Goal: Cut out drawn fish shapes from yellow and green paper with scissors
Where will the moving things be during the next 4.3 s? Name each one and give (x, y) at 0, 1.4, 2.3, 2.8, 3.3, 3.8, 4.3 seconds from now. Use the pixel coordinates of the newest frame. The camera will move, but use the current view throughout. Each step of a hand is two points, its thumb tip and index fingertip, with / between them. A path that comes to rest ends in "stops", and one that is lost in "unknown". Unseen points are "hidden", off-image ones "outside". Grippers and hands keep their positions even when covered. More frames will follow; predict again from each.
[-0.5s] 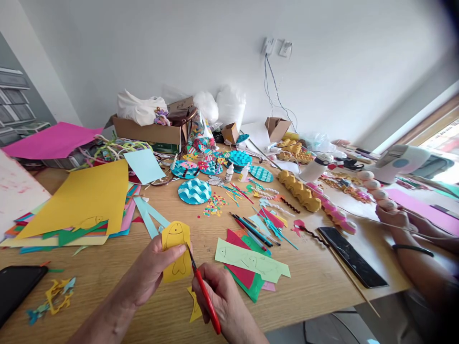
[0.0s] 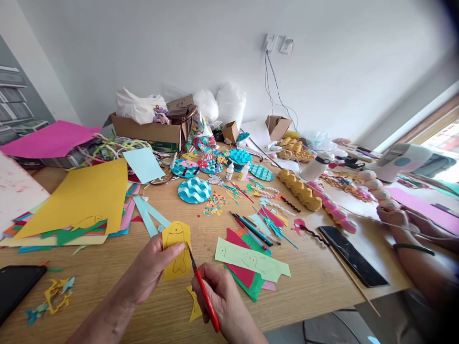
right hand: (187, 274)/(201, 297) (188, 278)/(204, 300) (191, 276)/(204, 298) (192, 278)/(205, 300) (193, 279)/(205, 301) (191, 284)/(205, 305) (191, 280)/(203, 302)

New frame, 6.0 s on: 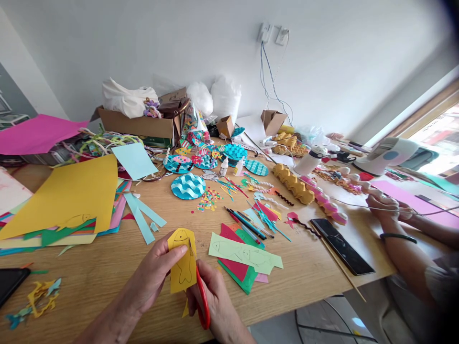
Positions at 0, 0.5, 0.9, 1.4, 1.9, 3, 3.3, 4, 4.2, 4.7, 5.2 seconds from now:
yellow paper piece with a drawn fish: (182, 260) (183, 261) (182, 261) (181, 264) (182, 265) (180, 272) (179, 272) (179, 272) (179, 272) (177, 275) (172, 277)
left hand: (192, 244)/(190, 248) (194, 245)/(190, 248) (193, 243)/(188, 247) (191, 241)/(185, 246) (193, 244)/(186, 250) (192, 248)/(183, 257) stops
right hand: (186, 268)/(185, 291) (191, 269)/(186, 291) (187, 273)/(188, 292) (189, 267)/(183, 291) (190, 268)/(190, 291) (185, 273)/(192, 293) (185, 276)/(190, 297) (186, 277)/(190, 298) (187, 273)/(193, 296) (187, 275)/(192, 297) (184, 278)/(194, 298)

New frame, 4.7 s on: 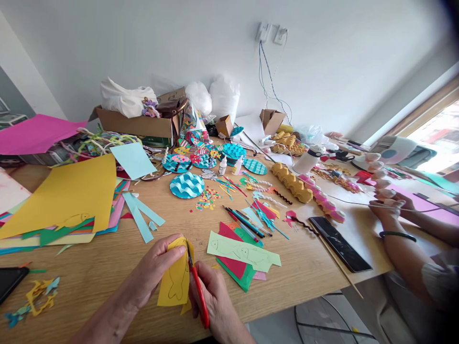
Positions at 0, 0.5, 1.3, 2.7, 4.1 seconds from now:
red-handled scissors: (198, 285) (197, 285) (199, 287) (200, 289) (196, 294)
yellow paper piece with a drawn fish: (175, 272) (170, 275) (168, 281) (166, 282) hidden
right hand: (185, 273)/(190, 294) (181, 276)/(192, 295) (184, 279)/(195, 299) (186, 273)/(194, 299) (182, 287)/(198, 307)

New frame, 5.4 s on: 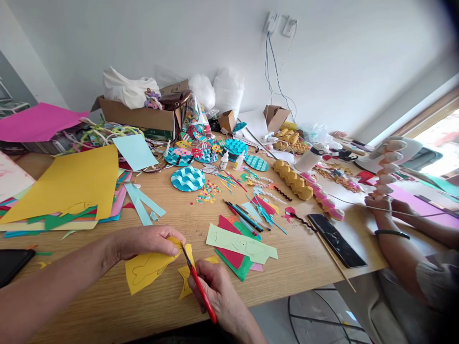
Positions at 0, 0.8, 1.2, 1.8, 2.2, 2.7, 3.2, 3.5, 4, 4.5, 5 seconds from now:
red-handled scissors: (199, 282) (210, 237) (205, 222) (200, 216) (192, 256) (184, 253) (209, 215) (213, 212) (206, 209) stops
yellow paper piece with a drawn fish: (152, 267) (153, 254) (165, 229) (157, 215) (147, 209) (149, 213) (155, 220) (148, 223) (154, 235) (168, 239) (161, 230)
left hand: (178, 256)/(182, 260) (177, 251)/(172, 253) (171, 205)/(173, 222) (184, 219)/(175, 231) (174, 209)/(172, 215) (173, 203)/(169, 204) (181, 216)/(179, 222) (175, 217)/(173, 228) (182, 236)/(178, 229) (154, 211)/(183, 226) (185, 232)/(182, 242)
right hand: (184, 275)/(201, 292) (189, 248)/(197, 242) (189, 231)/(196, 225) (181, 216)/(191, 214) (182, 239)/(188, 259) (177, 243)/(180, 258) (189, 216)/(197, 211) (191, 214)/(199, 211) (190, 223)/(196, 210) (198, 222)/(201, 214) (194, 222)/(198, 209)

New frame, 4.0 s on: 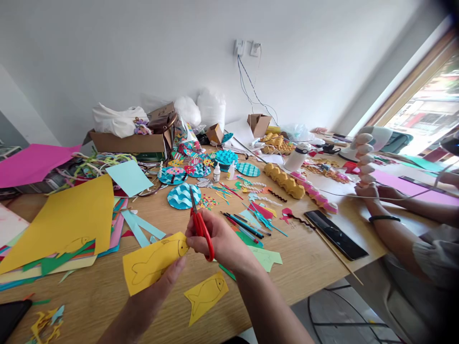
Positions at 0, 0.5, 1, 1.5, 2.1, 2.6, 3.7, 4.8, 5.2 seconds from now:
red-handled scissors: (201, 227) (204, 226) (204, 226) (190, 287) (193, 284) (199, 279) (204, 278) (206, 281) (207, 283)
yellow paper piece with a drawn fish: (154, 262) (168, 264) (161, 256) (144, 249) (148, 250) (157, 251) (163, 252) stops
left hand: (183, 258)/(178, 251) (152, 239)/(182, 248) (185, 254)/(183, 264) (171, 234)/(171, 247) (175, 235)/(177, 246) (183, 239)/(178, 240) (188, 241)/(183, 241) (189, 243)/(186, 241) (187, 244)/(189, 244)
right hand: (187, 244)/(192, 230) (196, 242)/(198, 233) (192, 242)/(194, 229) (183, 281)/(193, 290) (182, 275)/(192, 288) (189, 270)/(195, 281) (197, 270)/(203, 283) (194, 274)/(202, 287) (190, 272)/(203, 290)

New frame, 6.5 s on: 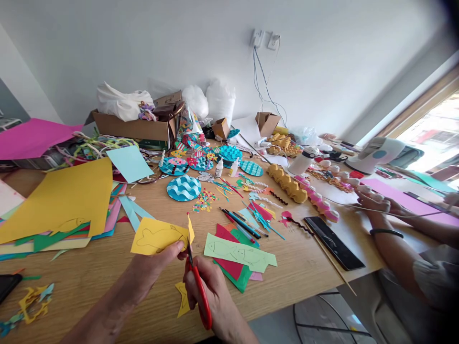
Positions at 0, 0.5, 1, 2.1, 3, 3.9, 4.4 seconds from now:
left hand: (183, 239)/(187, 241) (185, 239)/(186, 242) (185, 240)/(189, 244) (183, 248)/(188, 253) (183, 249)/(188, 254) (177, 244)/(177, 254) (177, 245)/(179, 253)
right hand: (182, 270)/(190, 289) (186, 274)/(192, 290) (186, 273)/(194, 290) (183, 276)/(193, 294) (182, 278)/(195, 299) stops

